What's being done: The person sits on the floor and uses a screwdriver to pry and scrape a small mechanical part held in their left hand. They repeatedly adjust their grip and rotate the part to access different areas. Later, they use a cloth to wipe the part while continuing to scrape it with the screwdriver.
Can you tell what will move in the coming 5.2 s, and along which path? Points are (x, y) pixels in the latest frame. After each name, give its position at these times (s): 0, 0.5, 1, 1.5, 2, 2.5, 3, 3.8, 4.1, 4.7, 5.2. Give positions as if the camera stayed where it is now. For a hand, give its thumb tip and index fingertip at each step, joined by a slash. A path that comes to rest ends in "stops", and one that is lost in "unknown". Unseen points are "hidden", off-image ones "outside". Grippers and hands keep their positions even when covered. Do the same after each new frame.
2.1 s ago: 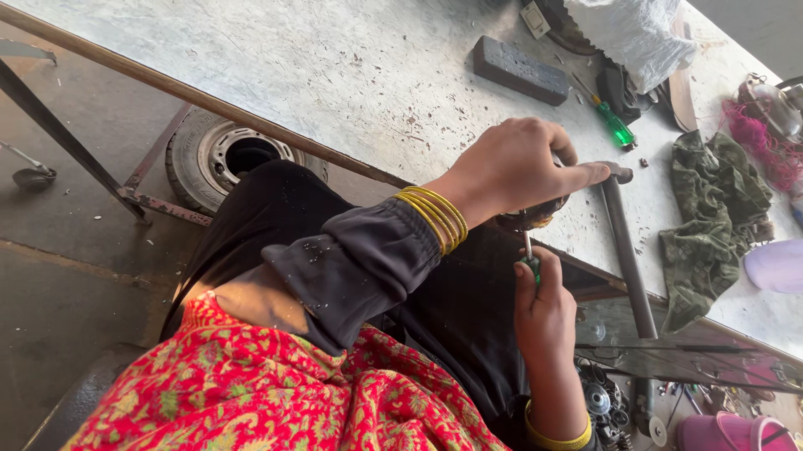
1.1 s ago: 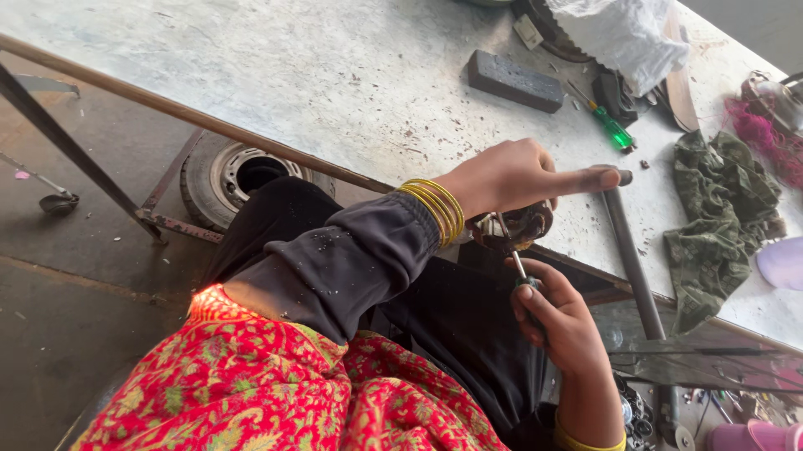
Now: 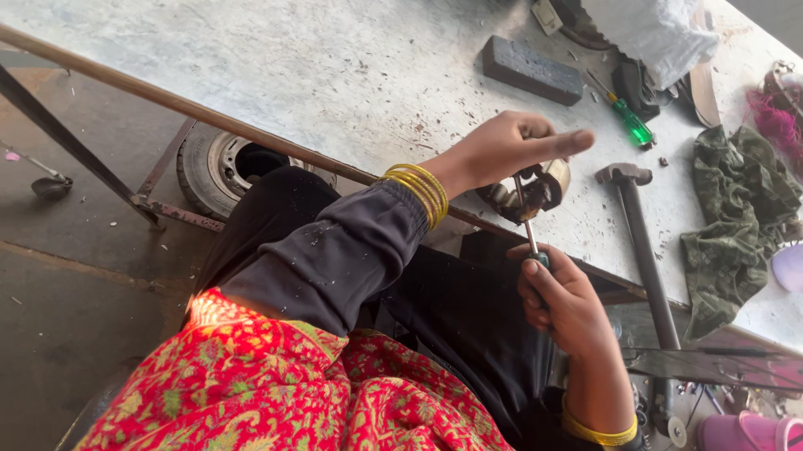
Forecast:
ring-shaped metal motor stator: (527, 185) (536, 179) (537, 172) (538, 169) (539, 169) (549, 173) (543, 172) (519, 150) (520, 151) (523, 145) (518, 145)
long green-handled screwdriver: (536, 254) (540, 255) (530, 251) (517, 247) (509, 246) (566, 258) (588, 299) (599, 290) (600, 280) (613, 256) (660, 271)
left hand: (579, 150)/(542, 168) (535, 84)/(544, 155) (523, 78)/(550, 144) (528, 80)/(549, 140) (528, 80)/(551, 142) (560, 87)/(546, 158) (555, 93)/(518, 151) (553, 119)/(547, 118) (554, 118)/(547, 120) (554, 114)/(550, 113) (549, 113)/(545, 106)
right hand: (530, 264)/(513, 257) (535, 263)/(517, 256) (525, 252)/(508, 248) (520, 246)/(501, 244) (517, 246)/(496, 244) (562, 271)/(546, 255) (580, 317)/(576, 292) (601, 311)/(601, 271) (600, 305)/(600, 268) (609, 279)/(614, 241) (651, 299)/(659, 254)

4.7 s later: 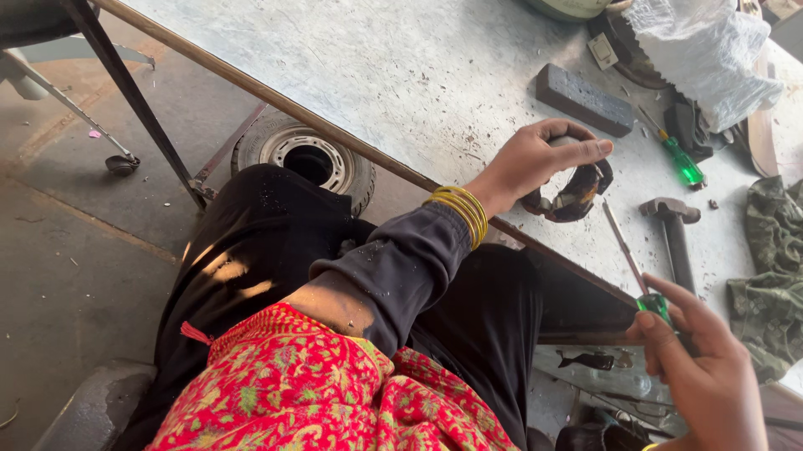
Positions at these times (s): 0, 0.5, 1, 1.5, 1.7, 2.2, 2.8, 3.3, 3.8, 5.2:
ring-shaped metal motor stator: (567, 178) (563, 177) (567, 176) (565, 181) (575, 185) (595, 206) (588, 210) (593, 213) (593, 209) (600, 199)
long green-handled screwdriver: (649, 297) (697, 317) (743, 369) outside outside outside (643, 378) (652, 328) (685, 307) (594, 285)
left hand: (603, 152)/(596, 151) (598, 150)/(592, 144) (600, 147)/(592, 140) (607, 158)/(595, 151) (618, 167)/(609, 157) (650, 194)/(628, 185) (602, 124)/(601, 189) (617, 124)/(584, 194) (622, 130)/(568, 182) (607, 117)/(564, 183)
right hand: (644, 319)/(650, 282) (687, 344)/(697, 300) (734, 399)/(745, 351) outside/(731, 442) outside outside (649, 401)/(651, 356) (659, 347)/(653, 312) (699, 326)/(679, 290) (599, 291)/(573, 285)

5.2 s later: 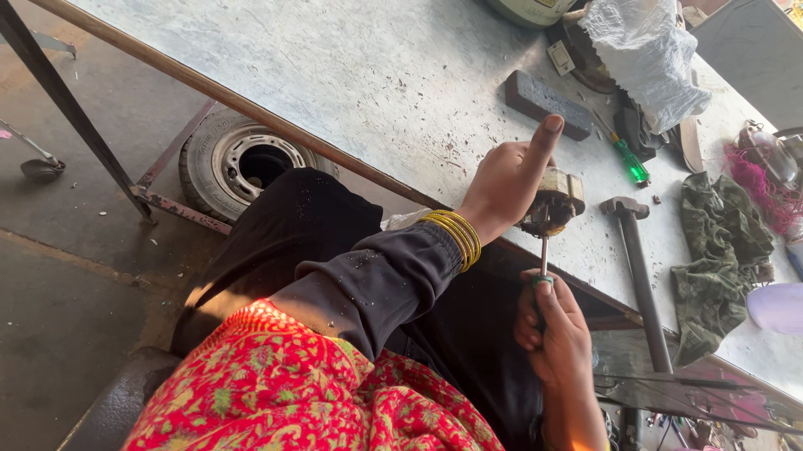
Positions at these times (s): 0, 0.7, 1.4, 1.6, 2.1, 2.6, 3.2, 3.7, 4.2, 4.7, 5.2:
ring-shaped metal motor stator: (547, 200) (543, 203) (539, 208) (537, 206) (540, 204) (535, 204) (536, 203) (540, 203) (538, 204) (539, 202) (529, 205)
long green-handled screwdriver: (543, 277) (513, 279) (568, 315) (567, 326) (572, 319) (545, 318) (604, 312) (562, 262) (548, 261) (576, 286) (582, 323)
left hand: (552, 126)/(515, 185) (549, 122)/(538, 189) (555, 134)/(522, 189) (554, 134)/(515, 185) (553, 133)/(521, 187) (543, 134)/(531, 190) (550, 135)/(514, 181) (555, 137)/(512, 182) (559, 137)/(512, 181) (556, 135)/(514, 180) (550, 139)/(519, 188)
right hand: (547, 282)/(524, 277) (522, 285)/(503, 273) (563, 329)/(553, 308) (561, 344)/(559, 317) (568, 337)/(576, 305) (541, 338)/(545, 304) (576, 309)/(592, 307) (536, 248)/(541, 242) (539, 252)/(529, 257) (553, 274)/(570, 256) (577, 344)/(580, 304)

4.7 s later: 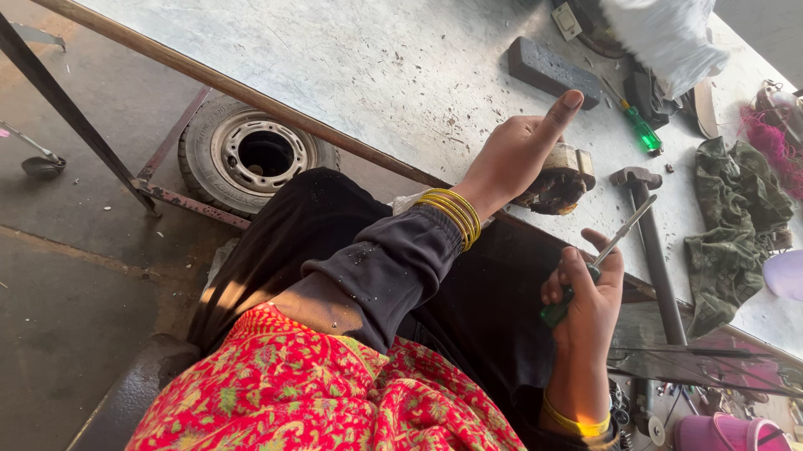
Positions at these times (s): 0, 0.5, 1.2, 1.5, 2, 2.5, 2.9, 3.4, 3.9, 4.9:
ring-shaped metal motor stator: (555, 179) (544, 183) (516, 151) (528, 171) (526, 174) (523, 176) (530, 187) (538, 193) (559, 193) (559, 198)
long green-handled screwdriver: (593, 266) (600, 304) (584, 292) (590, 290) (586, 293) (580, 292) (573, 290) (583, 295) (621, 293) (607, 283)
left hand: (573, 106)/(527, 156) (566, 110)/(532, 165) (505, 55)/(528, 113) (534, 74)/(544, 133) (532, 73)/(538, 139) (525, 69)/(538, 138) (545, 83)/(545, 153) (565, 102)/(552, 176) (588, 114)/(534, 173) (605, 113)/(539, 178)
right hand: (569, 254)/(587, 234) (595, 325)/(597, 284) (578, 313)/(587, 279) (583, 309)/(593, 279) (578, 309)/(591, 279) (571, 308)/(582, 279) (567, 306)/(579, 276) (574, 312)/(586, 280) (616, 313)/(626, 279) (614, 302)/(595, 272)

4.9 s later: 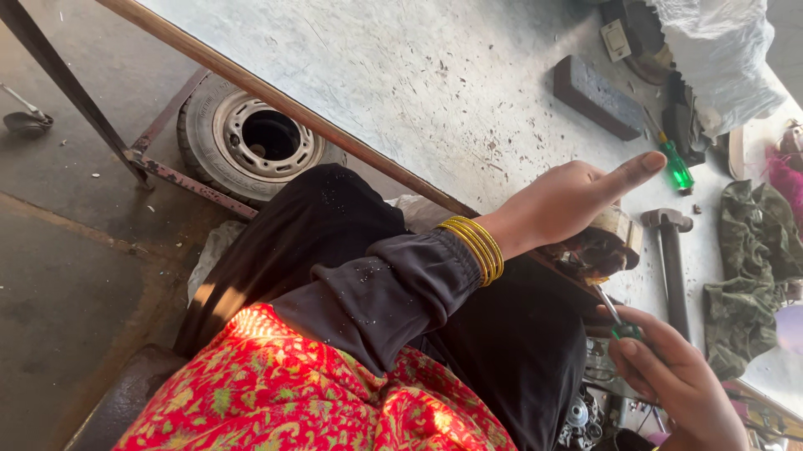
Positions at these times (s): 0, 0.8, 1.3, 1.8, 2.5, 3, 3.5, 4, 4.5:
ring-shaped metal motor stator: (595, 244) (595, 242) (587, 240) (599, 238) (594, 233) (549, 174) (559, 191) (586, 220) (596, 223)
long green-handled screwdriver: (621, 326) (590, 329) (574, 317) (558, 303) (570, 305) (601, 339) (590, 335) (601, 329) (614, 322)
left hand: (662, 166)/(573, 217) (649, 179)/(574, 214) (643, 178)/(567, 216) (638, 161)/(566, 211) (638, 164)/(571, 214) (506, 89)/(547, 139) (555, 96)/(556, 149) (619, 144)/(566, 202) (643, 169)/(583, 202)
right hand: (627, 347)/(609, 312) (595, 343)/(579, 310) (580, 326)/(553, 303) (563, 306)/(532, 298) (578, 306)/(544, 300) (587, 358)/(589, 322) (580, 355)/(587, 321) (592, 346)/(602, 314) (611, 337)/(616, 306)

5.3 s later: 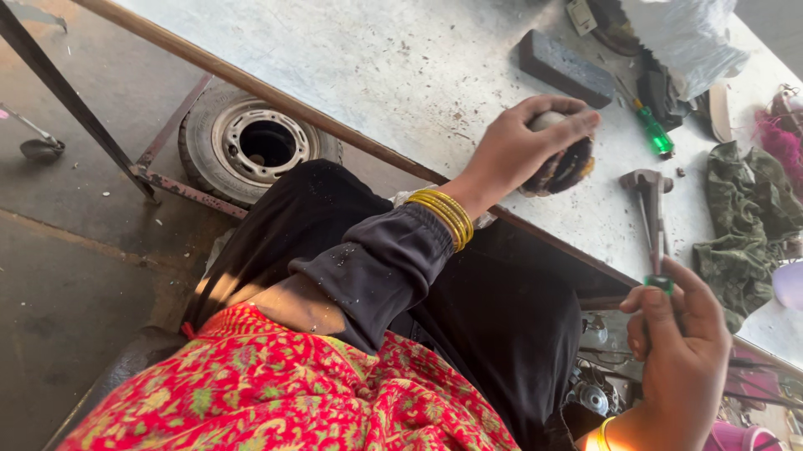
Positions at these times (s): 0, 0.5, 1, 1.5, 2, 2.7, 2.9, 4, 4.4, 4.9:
ring-shaped metal motor stator: (555, 153) (542, 145) (551, 148) (559, 167) (549, 170) (557, 171) (561, 173) (562, 189) (543, 206) (558, 176)
long green-handled screwdriver: (657, 278) (679, 292) (639, 283) (625, 276) (610, 280) (604, 275) (601, 275) (610, 288) (610, 299) (600, 273)
left hand: (601, 121)/(585, 119) (578, 102)/(558, 105) (596, 115)/(555, 113) (596, 156)/(589, 142) (591, 143)/(573, 138) (607, 167)/(578, 148) (607, 179)/(580, 148) (599, 190)/(595, 172) (587, 185)/(584, 181) (604, 163)/(585, 149)
right hand: (654, 290)/(659, 261) (677, 308)/(680, 276) (629, 303)/(639, 269) (613, 291)/(629, 251) (601, 299)/(613, 259) (594, 287)/(609, 248) (592, 283)/(608, 248) (589, 310)/(612, 267) (597, 322)/(612, 278) (579, 283)/(607, 245)

